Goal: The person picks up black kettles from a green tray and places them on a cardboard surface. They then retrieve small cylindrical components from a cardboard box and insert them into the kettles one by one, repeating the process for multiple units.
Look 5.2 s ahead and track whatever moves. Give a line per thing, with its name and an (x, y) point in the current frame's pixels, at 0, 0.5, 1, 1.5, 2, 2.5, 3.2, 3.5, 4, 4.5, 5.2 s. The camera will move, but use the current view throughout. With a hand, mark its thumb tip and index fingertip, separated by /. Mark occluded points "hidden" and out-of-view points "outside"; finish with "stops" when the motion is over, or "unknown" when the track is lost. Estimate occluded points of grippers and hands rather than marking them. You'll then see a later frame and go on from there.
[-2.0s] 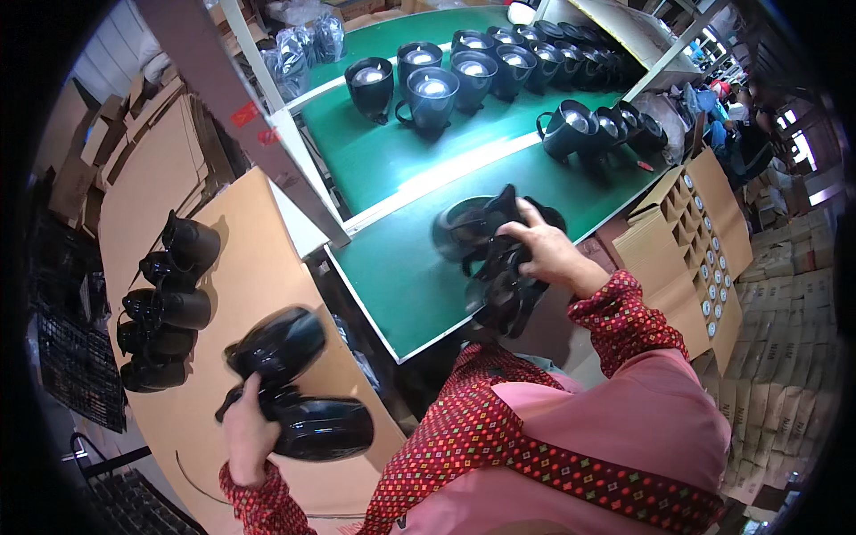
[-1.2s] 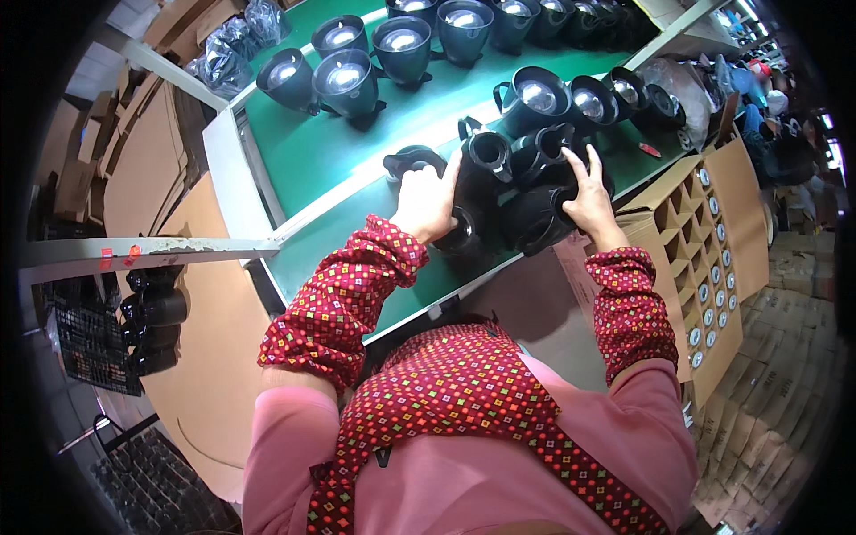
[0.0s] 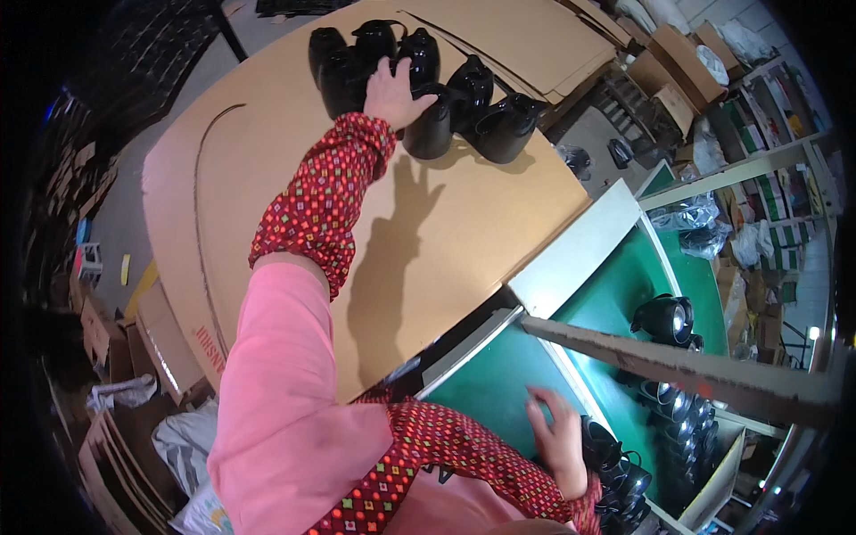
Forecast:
bunch of black kettles: (395, 107) (404, 122) (331, 120) (344, 127) (335, 136) (357, 291) (541, 399) (524, 400) stops
bunch of black kettles: (484, 110) (486, 111) (486, 109) (453, 87) (423, 144) (472, 396) (543, 464) (532, 464) stops
long hooked metal rod: (198, 241) (198, 241) (198, 241) (198, 241) (198, 241) (198, 241) (198, 241) (198, 241) (198, 241) (224, 188) (287, 170)
black kettle: (376, 45) (376, 45) (376, 45) (376, 45) (376, 45) (376, 45) (376, 45) (376, 45) (376, 45) (376, 45) (410, 54)
black kettle: (328, 53) (328, 53) (328, 53) (328, 53) (328, 53) (328, 53) (328, 53) (328, 53) (328, 53) (328, 53) (361, 68)
left hand: (431, 99)/(404, 60) (414, 110)/(418, 69) (311, 98)/(327, 51) (316, 82)/(334, 65) (310, 115)/(324, 91) (321, 268)/(368, 247) (519, 378)/(575, 382) (503, 383)/(559, 364) (249, 338)/(226, 336) (243, 284)/(242, 292) (243, 298)/(243, 298)
right hand: (529, 409)/(532, 392) (497, 80)/(527, 75) (490, 79)/(492, 63) (459, 64)/(437, 41) (419, 162)/(418, 128) (478, 417)/(497, 387) (525, 459)/(565, 457) (530, 456)/(557, 453) (545, 482)/(572, 469) (543, 467)/(563, 451) (532, 466)/(550, 452)

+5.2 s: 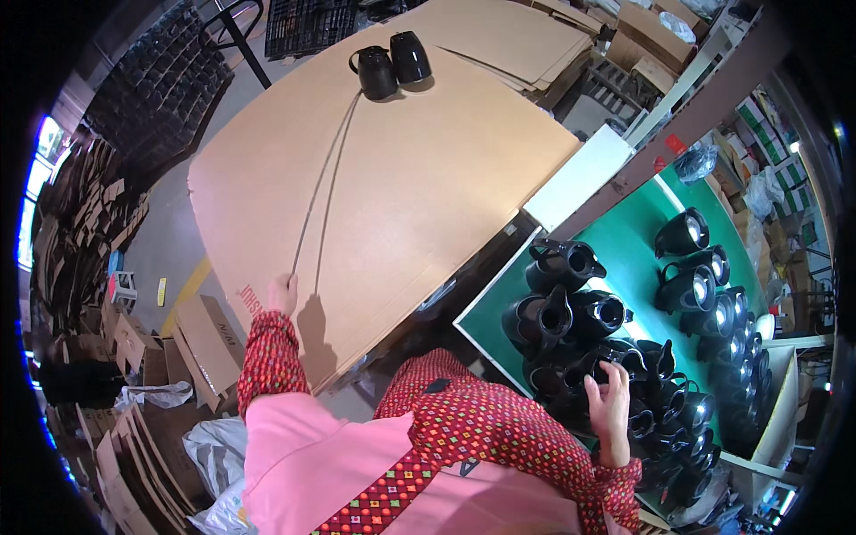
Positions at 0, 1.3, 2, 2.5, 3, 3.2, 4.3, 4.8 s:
long hooked metal rod: (322, 174) (605, 361) stops
black kettle: (411, 59) (447, 93) (428, 108) (316, 120) (391, 211) (444, 284) (608, 269) (651, 322)
black kettle: (376, 74) (433, 148) (433, 148) (425, 151) (657, 297) (686, 430) (650, 493) (661, 488)
left hand: (293, 275)/(293, 278) (381, 140)/(369, 121) (403, 90)/(400, 97) (276, 138)/(278, 111) (360, 211)/(354, 186) (440, 281)/(439, 249) (622, 270)/(633, 263) (668, 383)/(681, 372)
right hand: (588, 380)/(602, 364) (483, 92)/(496, 90) (452, 100)/(459, 109) (436, 147)/(435, 147) (683, 322)/(704, 287) (696, 471)/(709, 456) (646, 501)/(639, 508) (625, 529)/(622, 533)

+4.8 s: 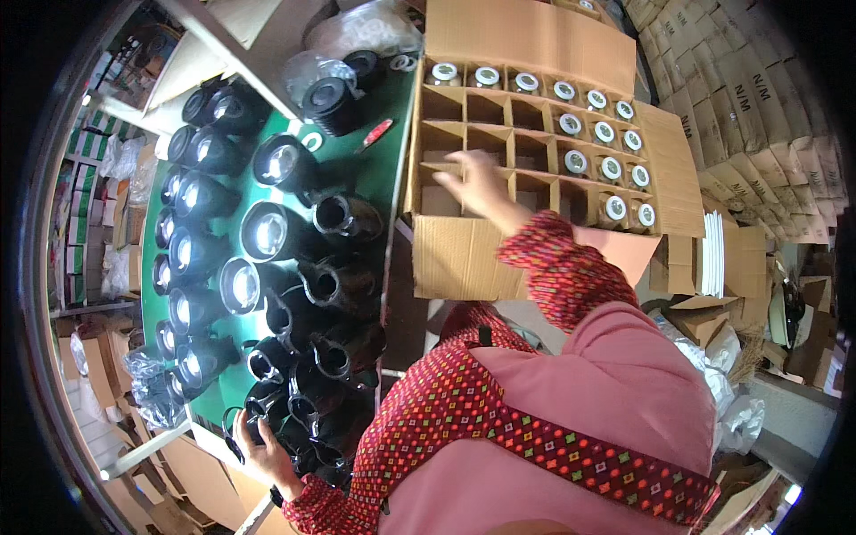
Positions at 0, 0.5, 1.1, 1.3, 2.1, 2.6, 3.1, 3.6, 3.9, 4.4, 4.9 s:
black kettle: (251, 431) (243, 428) (243, 428) (243, 428) (253, 430) (193, 389) (282, 308) (276, 322) (281, 288) (162, 388) (190, 411)
silvery glass liner with white ring: (576, 162) (575, 166) (471, 193) (355, 224) (282, 300) (329, 263) (394, 244) (379, 255) (295, 308) (168, 403) (195, 410)
left hand: (259, 421)/(243, 413) (351, 273)/(343, 242) (492, 248)/(442, 146) (426, 270)/(309, 194) (258, 427)/(251, 434) (220, 445)/(191, 428) (336, 324)/(242, 297) (326, 331)/(233, 300) (274, 346)/(221, 303) (192, 416)/(183, 372) (204, 426)/(200, 413)
right hand: (439, 174)/(450, 159) (566, 177)/(577, 176) (502, 204)/(512, 174) (417, 203)/(406, 132) (315, 237)/(294, 275) (366, 209)/(342, 232) (412, 208)/(385, 232) (402, 211)/(376, 227) (339, 196)/(326, 178) (224, 354)/(203, 369) (235, 407)/(205, 423)

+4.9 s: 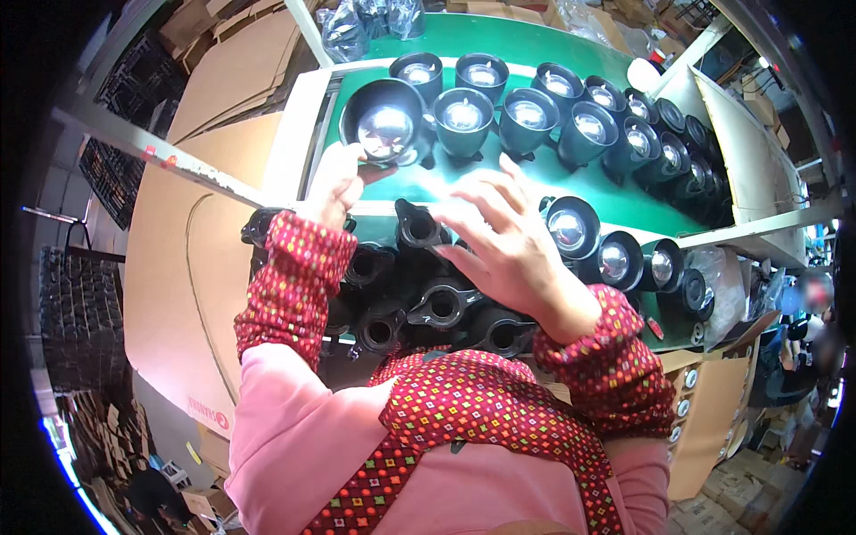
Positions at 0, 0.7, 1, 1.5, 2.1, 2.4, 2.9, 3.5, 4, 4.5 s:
black kettle: (384, 124) (329, 123) (370, 112) (410, 129) stops
black kettle: (590, 316) (590, 316) (590, 316) (590, 316) (590, 316) (609, 329) (646, 355) (663, 453) (664, 441) (689, 377)
silvery glass liner with white ring: (384, 131) (321, 112) (362, 92) (378, 100) (408, 117) stops
silvery glass liner with white ring: hidden (600, 504) (579, 521) (629, 531) (695, 470) (677, 468) (657, 481) (647, 484) (660, 465) (578, 394)
left hand: (366, 144)/(381, 138) (324, 120)/(331, 125) (366, 95)/(358, 96) (640, 273)/(647, 246) (640, 490)/(700, 438) (642, 387)/(672, 375) (642, 371)/(663, 353) (650, 500)/(690, 467) (646, 491)/(719, 424) (622, 358)/(653, 307)
right hand: (452, 252)/(438, 216) (578, 445)/(580, 444) (568, 511)/(571, 517) (625, 533)/(623, 534) (651, 469)/(666, 436) (662, 481)/(654, 446) (648, 501)/(649, 468) (598, 459)/(628, 436) (628, 448)/(649, 420) (687, 470)/(726, 436)

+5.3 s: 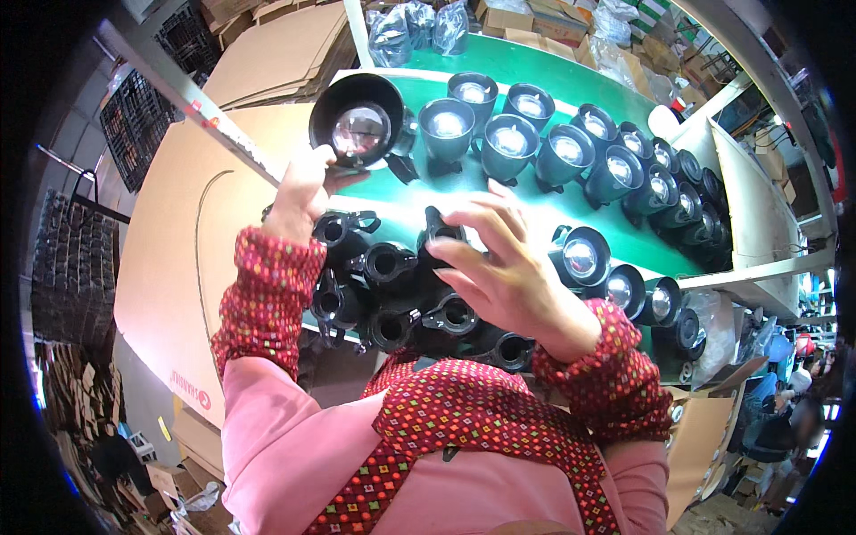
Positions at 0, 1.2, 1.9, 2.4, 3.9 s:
black kettle: (360, 123) (369, 96) (422, 117) stops
black kettle: (543, 302) (543, 302) (543, 302) hidden (622, 315)
silvery glass liner with white ring: (360, 132) (364, 88) hidden hidden (438, 109)
silvery glass liner with white ring: (639, 490) (639, 490) (633, 493) (682, 490) (643, 420)
left hand: (333, 151)/(344, 137) (371, 102)/(369, 100) (458, 125)/(450, 114) (632, 400)/(665, 377) (618, 354)/(625, 317)
right hand: (450, 275)/(441, 251) (600, 434)/(600, 435) (624, 485)/(623, 490) (676, 502)/(678, 502) (652, 436)/(636, 404)

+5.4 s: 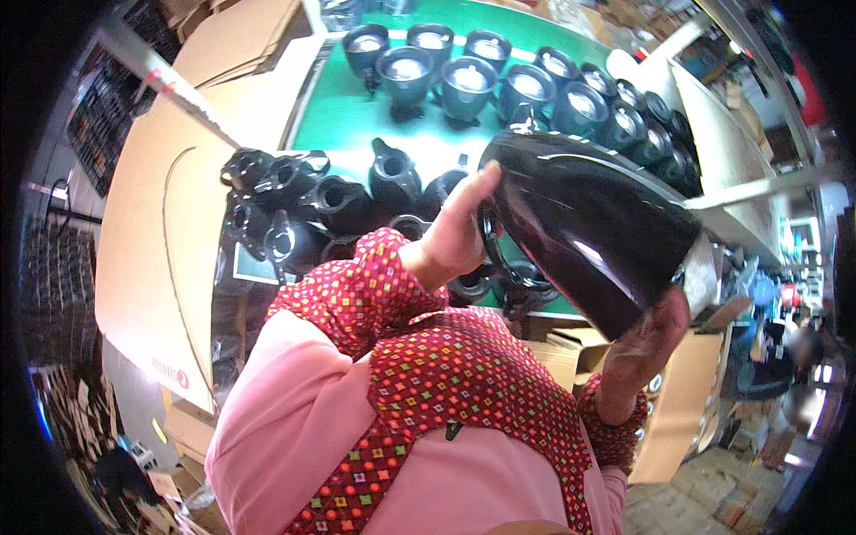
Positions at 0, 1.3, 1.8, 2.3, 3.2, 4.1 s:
black kettle: (588, 230) (340, 89) (314, 87) (341, 93) (598, 202) (598, 202)
black kettle: hidden (547, 301) (570, 324) (570, 324) (570, 324) (588, 328)
silvery glass liner with white ring: hidden (343, 80) (326, 78) (363, 86) (612, 201) (612, 201)
silvery glass liner with white ring: (614, 482) (614, 482) (614, 482) (604, 490) (700, 449) (640, 431)
left hand: (496, 174)/(534, 163) (341, 118)/(331, 105) (311, 82)/(314, 87) (355, 55)/(354, 53) (631, 463)/(695, 413) (581, 349)/(571, 321)
right hand: (584, 318)/(625, 283) (578, 331)/(585, 319) (600, 442)/(604, 442) (591, 483)/(590, 488) (651, 461)/(671, 443) (638, 444)/(631, 415)

